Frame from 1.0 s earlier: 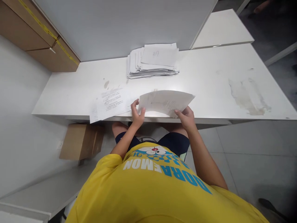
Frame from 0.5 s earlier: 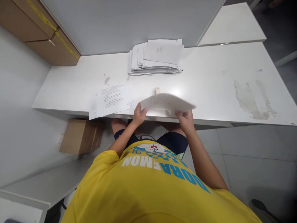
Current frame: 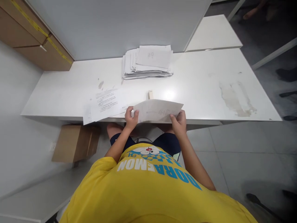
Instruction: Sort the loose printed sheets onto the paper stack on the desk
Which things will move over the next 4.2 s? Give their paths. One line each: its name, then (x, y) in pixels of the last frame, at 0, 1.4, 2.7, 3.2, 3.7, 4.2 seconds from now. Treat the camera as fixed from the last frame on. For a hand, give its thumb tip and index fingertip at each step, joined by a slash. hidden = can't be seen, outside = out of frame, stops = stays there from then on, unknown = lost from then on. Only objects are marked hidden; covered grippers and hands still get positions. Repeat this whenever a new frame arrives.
cream stapler: (150, 95) (150, 95) (150, 97) (150, 97) (150, 101) (150, 101)
white sheets with faint print: (157, 111) (167, 115) (195, 64) (153, 55) (153, 59) (153, 59)
white sheet with bold text: (107, 102) (107, 102) (107, 102) (107, 102) (106, 105) (119, 114)
left hand: (137, 111)/(135, 108) (140, 114)/(142, 113) (148, 106)/(151, 95) (148, 106)/(149, 95) (132, 109)/(127, 100) (116, 126)/(122, 120)
right hand: (171, 114)/(173, 111) (183, 122)/(183, 118) (206, 79)/(208, 74) (166, 62)/(170, 56) (175, 106)/(173, 100) (142, 131)/(139, 131)

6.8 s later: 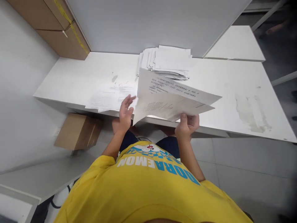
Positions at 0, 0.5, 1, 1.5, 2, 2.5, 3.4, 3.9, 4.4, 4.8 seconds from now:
white sheet with bold text: (176, 87) (186, 100) (179, 104) (164, 110) (169, 110) (170, 115) (176, 120) (178, 119) (181, 109) hidden
white sheet with small text block: (167, 107) (173, 115) (166, 116) (162, 113) (168, 112) (171, 116) (176, 121) (177, 119) (181, 111) (180, 110)
left hand: (133, 109)/(128, 95) (146, 116)/(153, 105) (151, 116)/(153, 111) (150, 112)/(151, 110) (149, 110)/(143, 103) (147, 114)/(149, 111) (148, 120)/(152, 117) (150, 121)/(153, 118) (152, 115)/(156, 114) (152, 117)/(154, 113)
right hand: (183, 115)/(182, 112) (191, 121)/(192, 119) (187, 123)/(188, 120) (183, 120)/(181, 120) (181, 118)/(182, 116) (186, 118)/(188, 119) (185, 120)/(184, 120) (187, 120)/(186, 120) stops

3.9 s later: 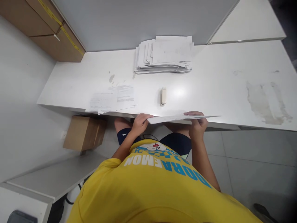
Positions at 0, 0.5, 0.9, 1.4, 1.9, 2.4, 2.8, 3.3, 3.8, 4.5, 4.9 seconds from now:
cream stapler: (163, 96) (163, 96) (163, 96) (163, 96) (163, 96) (163, 96) (167, 91) (164, 95) (164, 97) (164, 103) (164, 103)
white sheet with bold text: (179, 117) (182, 106) hidden hidden hidden hidden hidden hidden hidden hidden hidden
white sheet with small text block: (177, 118) (181, 109) (181, 108) (173, 117) (184, 115) (187, 112) (189, 110) (226, 80) (174, 49) (172, 54) (172, 54)
left hand: (150, 120)/(154, 117) (152, 114)/(156, 112) (152, 116)/(154, 112) (152, 115)/(148, 104) (159, 110)/(161, 103) (162, 107)/(167, 102) (164, 109)/(170, 102) (164, 113)/(170, 105) (165, 113)/(172, 107) (127, 107)/(120, 98) (124, 113)/(118, 105)
right hand: (190, 116)/(189, 116) (189, 116)/(189, 114) (190, 117)/(191, 114) (187, 124)/(186, 119) (196, 123)/(196, 118) (198, 122)/(198, 117) (201, 120)/(201, 116) (232, 99)/(237, 103) (196, 47)/(192, 52) (185, 114)/(188, 107) (157, 120)/(154, 119)

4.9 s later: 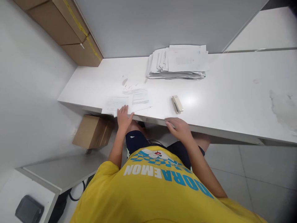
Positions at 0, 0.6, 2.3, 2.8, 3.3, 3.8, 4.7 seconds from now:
white printed form sheets: (137, 100) (135, 101) (139, 105) (146, 105) (155, 111) (166, 118) (199, 121)
left hand: (134, 113)/(129, 106) (127, 112)/(131, 108) (132, 118)/(134, 108) (129, 117)/(124, 108) (136, 114)/(136, 112) (138, 116)/(138, 116) (180, 116)/(183, 105)
right hand: (167, 122)/(165, 121) (146, 107)/(146, 101) (155, 105)/(159, 91) (161, 101)/(159, 97) (167, 106)/(168, 103) (185, 120)/(186, 118) (225, 118)/(222, 108)

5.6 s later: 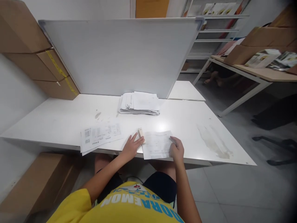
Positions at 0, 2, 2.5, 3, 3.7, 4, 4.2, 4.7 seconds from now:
white printed form sheets: (158, 145) hidden (148, 104) stops
white invoice sheets with tables: (105, 134) (105, 134) (105, 134) (105, 134) (116, 136) (113, 134) (116, 133) (117, 131)

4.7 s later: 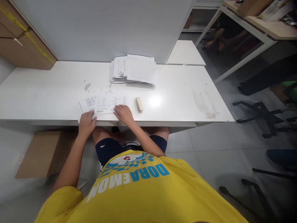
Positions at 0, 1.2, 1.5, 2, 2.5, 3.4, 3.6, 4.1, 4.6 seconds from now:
white invoice sheets with tables: (110, 103) (107, 109) (110, 125) (106, 119) (118, 114) (110, 115) (121, 119) (144, 125) (155, 115)
right hand: (114, 112)/(113, 110) (118, 115)/(111, 112) (121, 130)/(114, 131) (130, 124)/(125, 112) (132, 116)/(131, 115) (131, 116)/(126, 117) (137, 117)/(132, 118) (160, 122)/(159, 121) (169, 116)/(168, 113)

